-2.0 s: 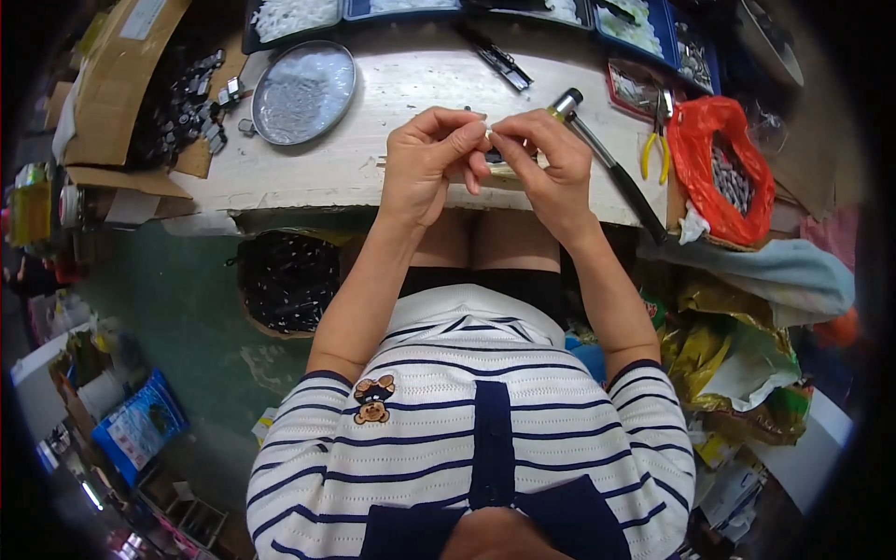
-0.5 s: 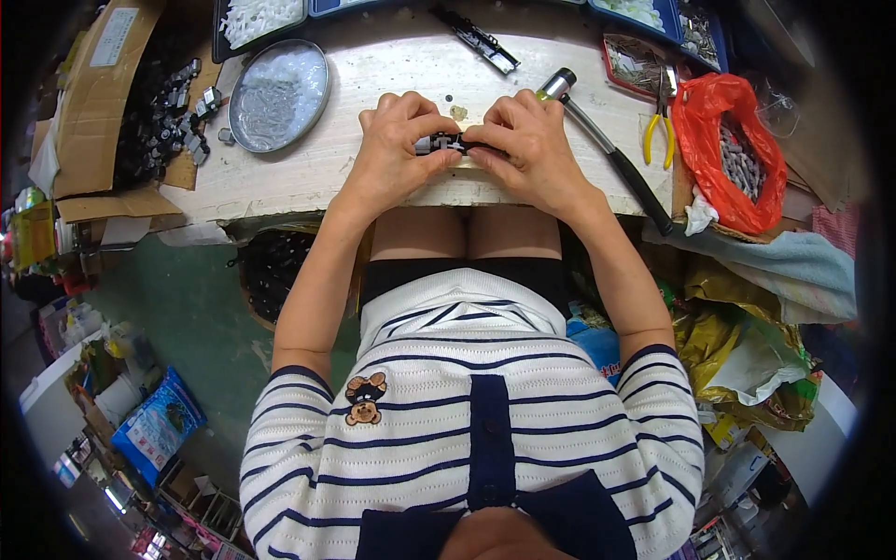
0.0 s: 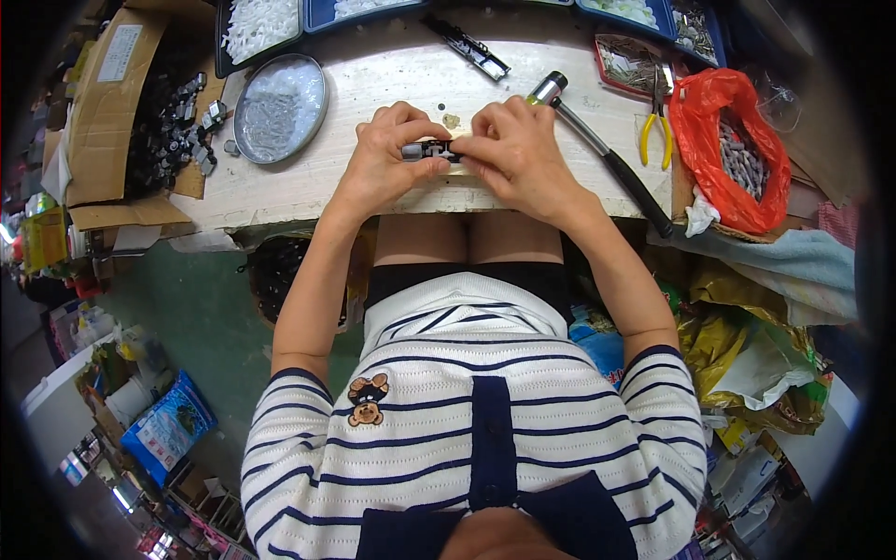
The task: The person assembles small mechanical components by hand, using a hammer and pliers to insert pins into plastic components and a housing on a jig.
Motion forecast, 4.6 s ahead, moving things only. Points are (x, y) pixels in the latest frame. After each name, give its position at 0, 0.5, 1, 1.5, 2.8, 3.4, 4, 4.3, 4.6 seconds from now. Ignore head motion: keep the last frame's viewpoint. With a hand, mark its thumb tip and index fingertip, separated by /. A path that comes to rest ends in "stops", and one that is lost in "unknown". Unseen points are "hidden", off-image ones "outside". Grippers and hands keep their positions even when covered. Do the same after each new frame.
black plastic housing: (438, 150) (489, 152) (483, 148) (483, 148) (483, 148) (483, 148) (453, 152) (447, 156) (474, 151)
small white plastic piece: hidden hidden hidden hidden (482, 136) (459, 122) (455, 147) stops
thin metal pin: hidden hidden hidden hidden (489, 142) (464, 128) hidden hidden hidden
left hand: (443, 169)/(442, 139) (465, 136)/(469, 121) outside outside (466, 140)/(473, 123) (444, 127)/(453, 115) (448, 159)/(448, 154) (451, 159)/(451, 153) (455, 156)/(454, 146)
right hand: (472, 162)/(465, 150) (539, 112)/(537, 96) (621, 71)/(624, 66) (615, 67)/(617, 64) (486, 123)/(482, 103) (478, 136)/(477, 129) (476, 149)/(473, 147) (475, 151)/(468, 148) (516, 117)/(518, 113)

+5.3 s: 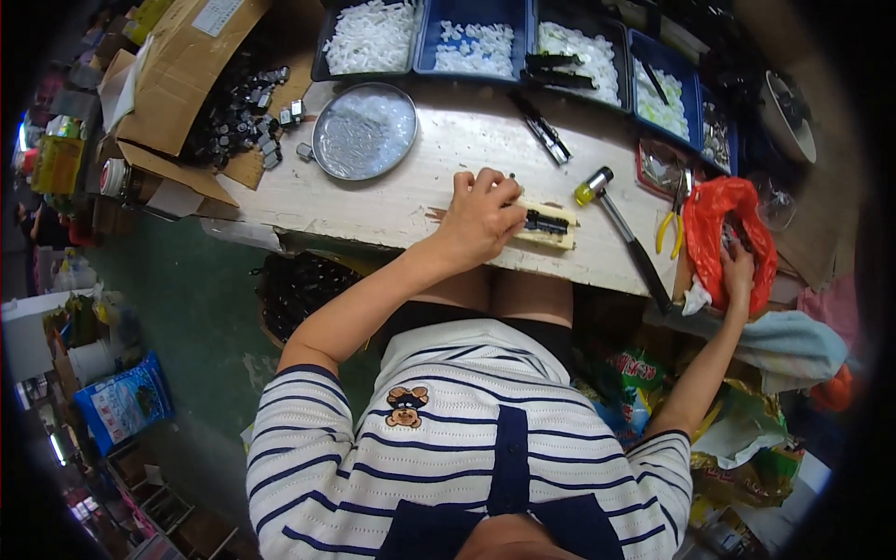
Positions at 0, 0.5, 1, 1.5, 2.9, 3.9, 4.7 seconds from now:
black plastic housing: (536, 221) (517, 216) (517, 216) (517, 216) (517, 216) (517, 216) (532, 218)
gray plastic cylinder: hidden hidden hidden hidden (534, 195) (524, 222) (555, 219)
white plastic stem: hidden hidden hidden (344, 59) (433, 175) (496, 216) (520, 211)
left hand: (515, 225)/(521, 213) (385, 54)/(367, 52) (373, 38)/(366, 38) (344, 62)/(341, 48) (430, 180)/(426, 168) (488, 223)/(494, 213) (515, 220)/(517, 200)
right hand: (725, 249)/(733, 242) (733, 255)/(740, 253) (736, 257)/(741, 254) (748, 247)/(751, 248) (551, 206)/(548, 184) (540, 228)/(538, 215) (574, 229)/(573, 214)

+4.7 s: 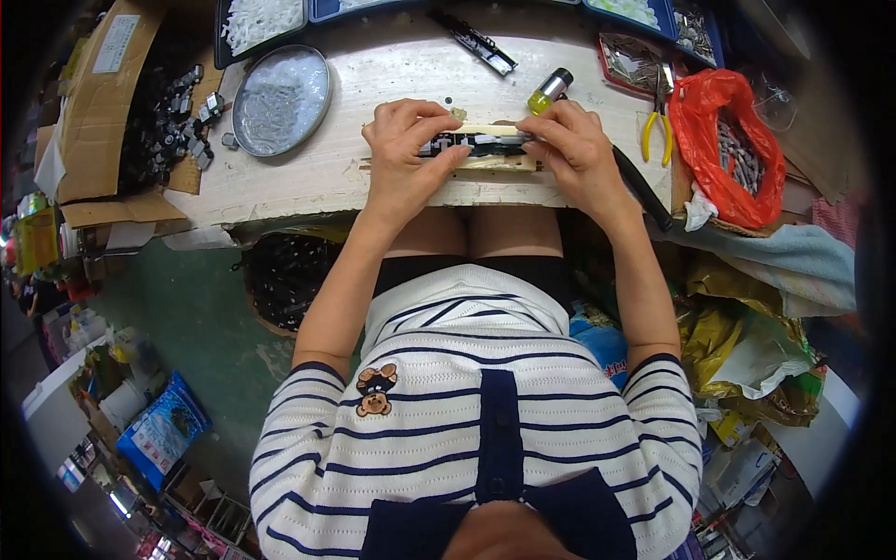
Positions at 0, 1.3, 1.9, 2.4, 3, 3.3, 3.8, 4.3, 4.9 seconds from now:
mallet with yellow tip and black handle: (616, 154) (616, 154) (616, 154) (616, 154) (608, 142) (602, 139) (604, 143) (579, 184) (577, 190)
black plastic housing cover: outside outside outside (507, 81) (485, 139) (484, 140) (481, 143) (476, 137) (472, 135)
left hand: (461, 151)/(456, 128) (460, 157)/(461, 153) (465, 159)/(463, 153) (475, 119)/(470, 80) (445, 154)/(455, 131) (442, 159)/(457, 137) (427, 163)/(461, 144) (415, 157)/(463, 141) (414, 153)/(462, 127)
right hand: (533, 147)/(527, 130) (537, 142)/(516, 133) outside (498, 104)/(501, 66) (588, 121)/(592, 111) (580, 133)/(590, 116) (586, 131)/(589, 116) (553, 173)/(553, 150) (545, 173)/(551, 160)

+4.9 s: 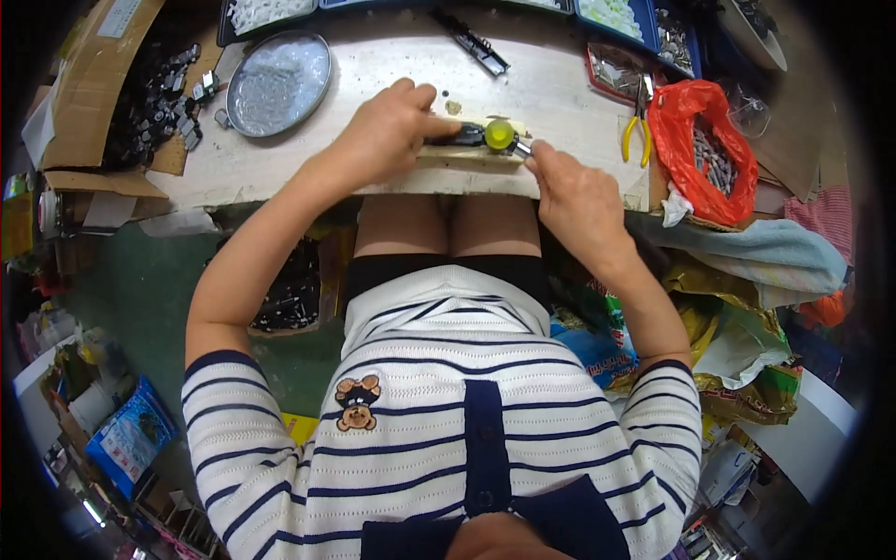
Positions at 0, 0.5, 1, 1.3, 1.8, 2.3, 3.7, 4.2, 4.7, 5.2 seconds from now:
mallet with yellow tip and black handle: (567, 182) (542, 136) (494, 121) (554, 133) (583, 144) stops
yellow-handled pliers: (638, 122) (638, 122) (638, 122) (638, 122) (646, 115) (578, 138) (452, 209) (649, 107) (645, 105) (639, 115)
black plastic housing: (463, 139) (468, 141) (455, 143) (455, 143) (438, 91) (400, 173) (384, 237) hidden hidden hidden
black plastic housing cover: (463, 133) (466, 136) (455, 137) (455, 137) (441, 88) (403, 170) (384, 233) hidden hidden hidden
left hand: (408, 145)/(456, 123) (419, 150)/(437, 105) (392, 166)/(371, 106) (423, 162)/(413, 101) (443, 88)/(452, 61) (404, 120)/(422, 111) (397, 207)/(411, 206) (296, 267)/(286, 249) (300, 291)/(290, 279) (304, 313)/(299, 306)
right hand: (534, 169)/(540, 157) (521, 127)/(516, 118) (466, 113)/(469, 108) (526, 112)/(531, 103) (630, 125)/(644, 125) (560, 145)/(568, 138) (475, 215)/(480, 194) (632, 104)/(642, 109) stops

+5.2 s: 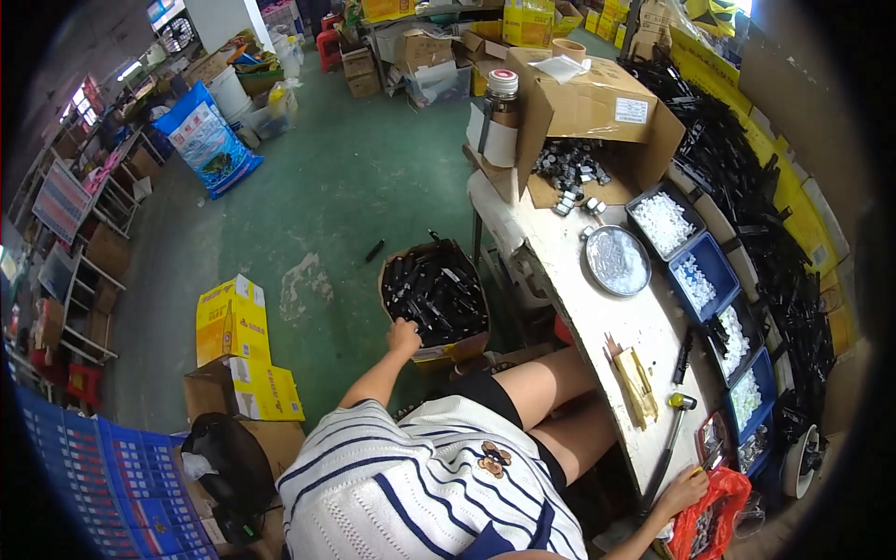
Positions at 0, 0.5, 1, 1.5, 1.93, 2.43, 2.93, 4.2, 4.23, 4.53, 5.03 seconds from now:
small gray metal cap: (588, 232) (588, 232) (588, 232) (588, 232) (588, 232) (588, 232) (588, 232) (587, 234) (588, 235) (570, 236) (561, 252)
left hand: (411, 334)/(414, 327) (410, 300)/(408, 287) (420, 292)/(416, 289) (440, 260)/(442, 252) (428, 264)/(427, 263) (434, 291)/(431, 276) (447, 314)/(437, 292) (577, 239)/(587, 229) (578, 239)/(590, 230) (562, 245)/(568, 231) (557, 259)/(557, 249)
right hand: (696, 468)/(699, 474) (704, 473)/(706, 478) (706, 474)/(710, 482) (704, 479)/(708, 486) (705, 483)/(709, 492) (706, 481)/(709, 490) (707, 471)/(709, 480) (696, 478)/(705, 478) (698, 476)/(706, 475) (689, 391)/(695, 386) (674, 383)/(672, 361)

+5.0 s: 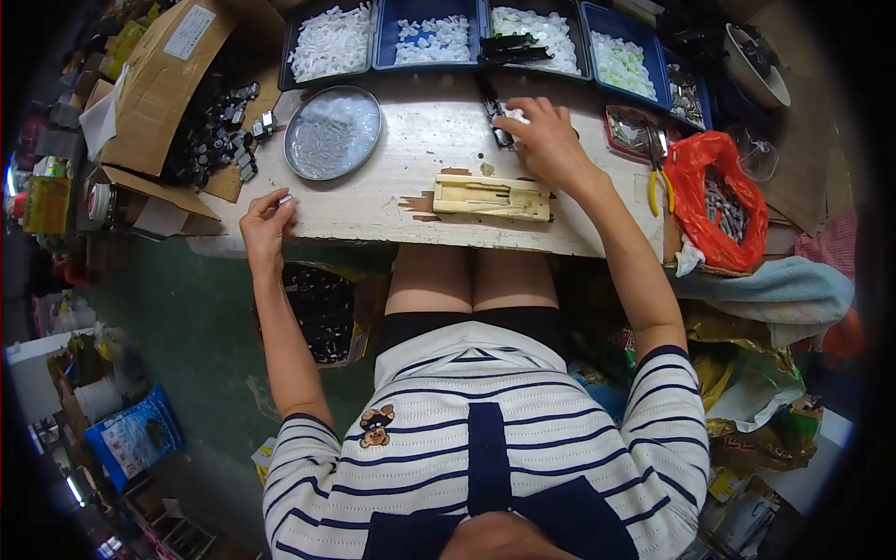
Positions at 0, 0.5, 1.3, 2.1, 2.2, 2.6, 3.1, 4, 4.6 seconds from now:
black plastic housing: (497, 116) (482, 139) (489, 197) (493, 197) (507, 193) (488, 191) stops
small gray metal cap: (286, 202) (379, 202) (460, 193) (454, 186) (453, 185) (450, 182) (450, 182) (450, 182) hidden
small white plastic piece: hidden hidden hidden hidden hidden hidden hidden (436, 99) (465, 189)
thin metal pin: hidden hidden hidden hidden hidden hidden hidden (593, 128) (470, 184)
left hand: (296, 203)/(288, 194) (367, 202)/(371, 191) (451, 187)/(449, 179) (465, 180)/(466, 173) (472, 177)/(474, 170) (433, 61)/(426, 59) (443, 45)/(439, 38) (427, 104)/(431, 88) (466, 201)/(467, 169)
right hand: (530, 137)/(501, 123) (469, 145)/(453, 137) (535, 180)/(530, 161) (599, 167)/(596, 150) (618, 171)/(616, 156) (648, 145)/(648, 139) (625, 129)/(629, 123) (599, 134)/(599, 131) (486, 185)/(478, 180)

